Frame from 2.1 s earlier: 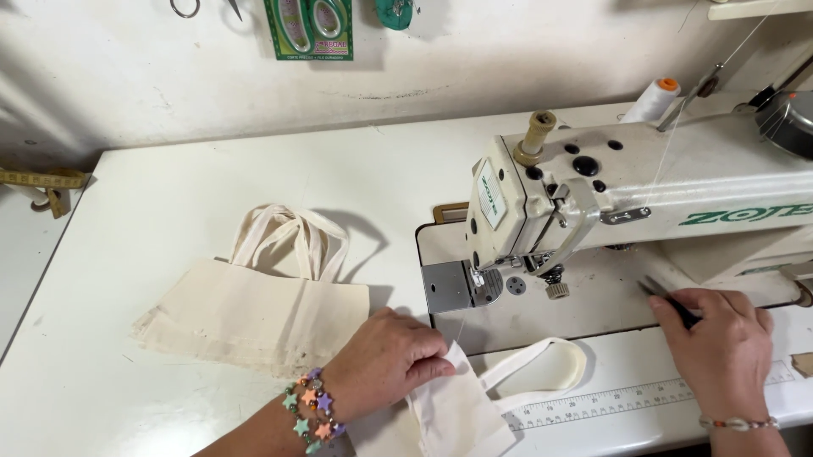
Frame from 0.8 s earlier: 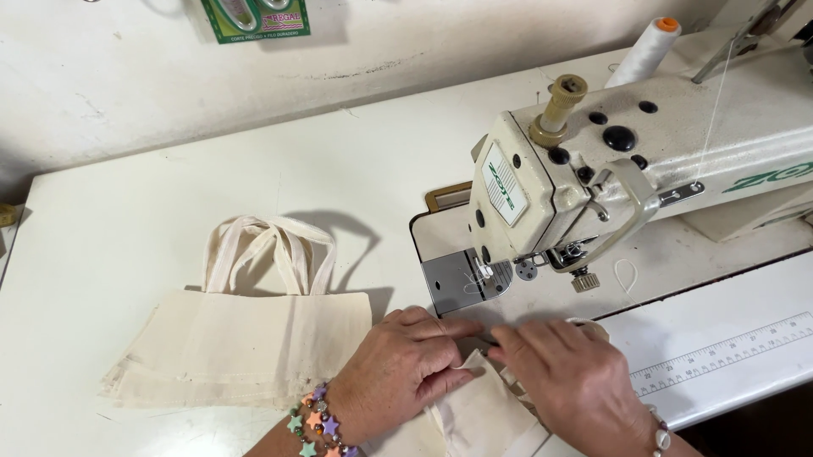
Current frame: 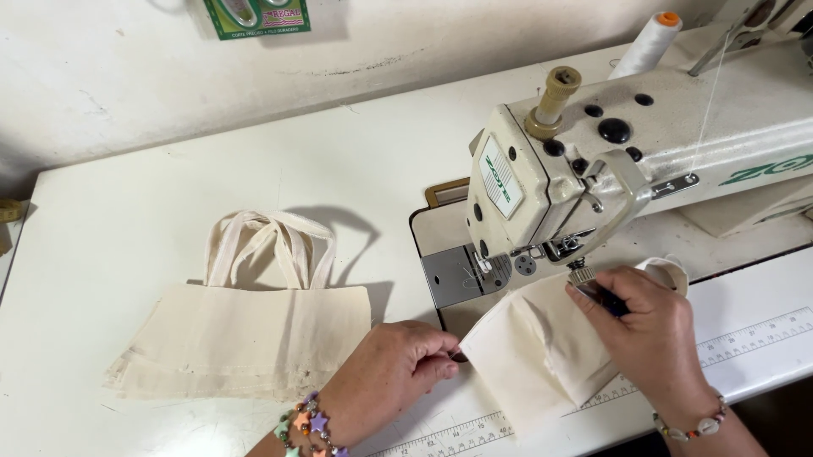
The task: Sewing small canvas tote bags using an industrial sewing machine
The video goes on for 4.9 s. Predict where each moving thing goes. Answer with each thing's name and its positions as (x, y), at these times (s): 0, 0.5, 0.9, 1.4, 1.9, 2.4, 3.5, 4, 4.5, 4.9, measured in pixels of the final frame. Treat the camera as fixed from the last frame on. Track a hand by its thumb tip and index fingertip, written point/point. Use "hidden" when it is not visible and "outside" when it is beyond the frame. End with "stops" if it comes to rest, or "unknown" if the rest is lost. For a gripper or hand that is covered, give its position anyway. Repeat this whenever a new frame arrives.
small folded canvas tote bag: (544, 349) (546, 326) (546, 326) (546, 326) (540, 345) (555, 340) (600, 283) (589, 278) stops
blue thread snips: (600, 297) (524, 353) (487, 366) (568, 323) (581, 378) (610, 380) (668, 253) (643, 263) (617, 274) (617, 274)
left hand: (460, 369)/(464, 364) (458, 355)/(459, 357) (455, 370)/(454, 370) (453, 444)/(446, 435) (464, 405)/(453, 384) (488, 448)/(499, 391) (450, 373)/(447, 352) (344, 289)/(345, 274) (355, 297)/(343, 300) (351, 294)/(326, 298)
right hand: (571, 295)/(584, 290) (507, 360)/(522, 332) (474, 369)/(497, 358) (535, 339)/(565, 303) (544, 376)/(575, 350) (616, 386)/(586, 335) (645, 254)/(658, 216) (600, 275)/(610, 240) (556, 295)/(577, 279) (449, 411)/(441, 348)

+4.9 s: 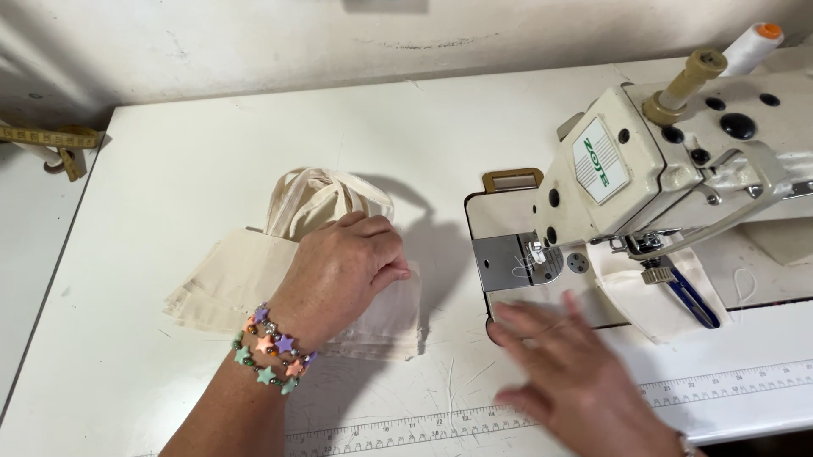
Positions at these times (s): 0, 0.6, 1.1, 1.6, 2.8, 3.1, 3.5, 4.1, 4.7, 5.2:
canvas tote bag with open bottom: (295, 292) (297, 292) (296, 292) (456, 353) (488, 358) (493, 367) (525, 388) (531, 390) (536, 361) (540, 347)
left hand: (410, 270)/(386, 270) (411, 279)/(405, 258) (410, 275)/(393, 275) (449, 307)/(452, 315) outside/(515, 441) (500, 339)/(458, 252) (517, 362)/(502, 362) (511, 365)/(488, 321) outside/(515, 413) (522, 405)/(461, 401)
right hand: (493, 400)/(496, 336) (491, 390)/(488, 376) (487, 379)/(484, 369) (476, 406)/(525, 282) (538, 450)/(525, 435) (518, 455)/(512, 432) (555, 421)/(590, 368) (592, 388)/(594, 370) (591, 350)/(576, 350) (598, 356)/(592, 345)

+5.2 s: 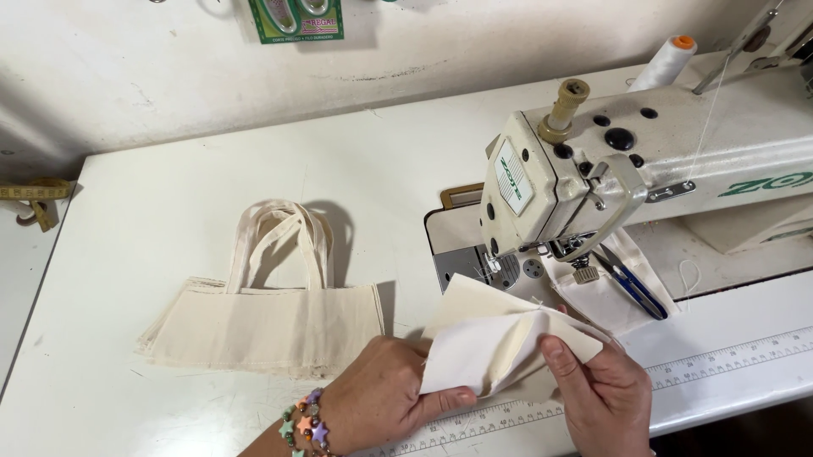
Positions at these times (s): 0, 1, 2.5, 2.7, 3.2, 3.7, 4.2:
canvas tote bag with open bottom: (502, 345) (494, 357) (490, 368) (491, 370) (488, 402) (498, 409) (494, 417)
left hand: (471, 398)/(422, 402) (449, 352)/(439, 347) (443, 334)/(429, 285) (443, 335)/(448, 329) (453, 372)/(445, 340) (490, 397)/(475, 381) (506, 415)/(475, 388)
right hand: (547, 347)/(543, 338) (544, 374)/(553, 353) (554, 370)/(579, 365) (547, 368)/(568, 343) (530, 393)/(535, 380) (512, 397)/(527, 364) (509, 399)/(512, 388)

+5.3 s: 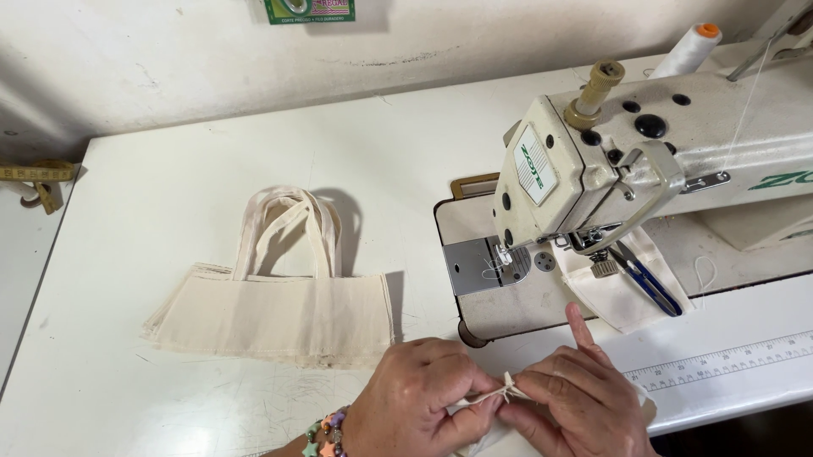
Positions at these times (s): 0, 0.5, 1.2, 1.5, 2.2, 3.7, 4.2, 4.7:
canvas tote bag with open bottom: (503, 416) (500, 417) (501, 427) (499, 427) (496, 425) (503, 410) (495, 399) (491, 406)
left hand: (506, 399)/(487, 395) (517, 419)/(497, 383) (502, 420)/(500, 406) (499, 409)/(485, 417) (505, 425)/(509, 397) (495, 395)/(482, 385) (478, 349)/(469, 355) (520, 406)/(495, 336)
right hand: (497, 414)/(515, 384) (530, 395)/(520, 404) (525, 406)/(523, 413) (530, 406)/(525, 417) (533, 405)/(530, 420) (547, 410)/(560, 401) (528, 384)/(542, 382) (509, 384)/(522, 384)

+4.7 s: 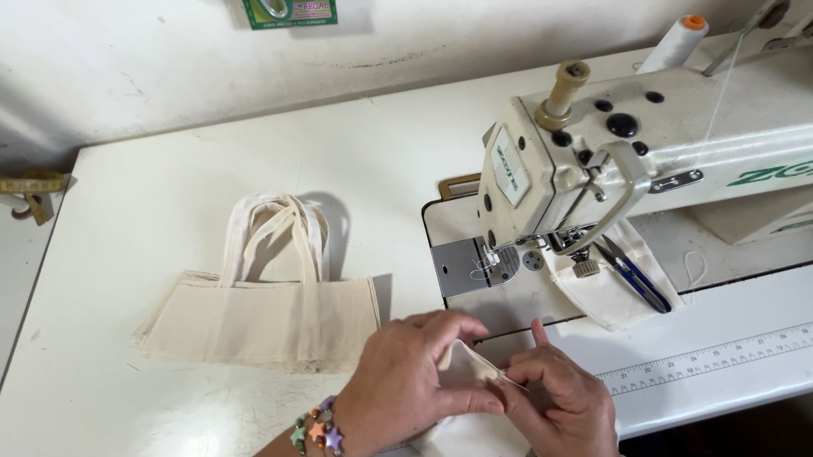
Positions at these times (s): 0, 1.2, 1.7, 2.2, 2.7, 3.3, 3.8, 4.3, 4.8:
canvas tote bag with open bottom: (476, 409) (480, 367) (462, 353) (464, 346) (472, 341) (472, 340) (470, 340) (464, 328) (466, 332)
left hand: (504, 409)/(481, 338) (511, 345)/(498, 349) (488, 304)/(475, 297) (483, 277)/(472, 266) (490, 273)/(477, 265) (485, 281)/(470, 272) (484, 288)/(456, 272) (462, 265)/(437, 260) (472, 279)/(457, 274)
right hand: (495, 385)/(509, 386) (531, 350)/(524, 333) (511, 337)/(496, 328) (506, 340)/(496, 331) (519, 328)/(506, 323) stops

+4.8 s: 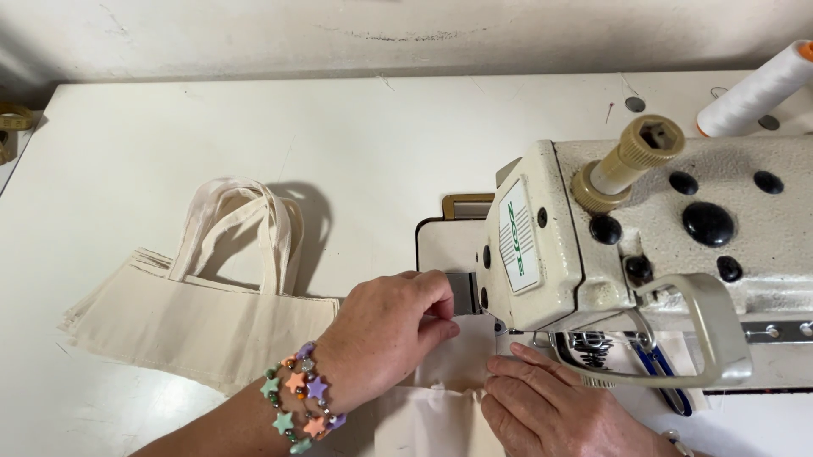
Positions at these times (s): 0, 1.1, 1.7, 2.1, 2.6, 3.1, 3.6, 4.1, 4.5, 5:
canvas tote bag with open bottom: (438, 396) (441, 400) (435, 398) (436, 404) (430, 348) (424, 343) (427, 340) (428, 344) (430, 346) (430, 351)
left hand: (460, 330)/(443, 321) (439, 333)/(454, 334) (438, 327)/(463, 321) (460, 348)/(474, 328) (457, 393)/(480, 366) (466, 401)/(487, 369) (466, 395)/(490, 367) (462, 407)/(491, 368) (464, 416)/(493, 372) (465, 409)/(490, 374)
right hand: (501, 413)/(488, 397) (499, 403)/(487, 389) (506, 399)/(485, 384) (506, 410)/(484, 387) (505, 397)/(489, 379) (532, 395)/(534, 372) outside outside stops

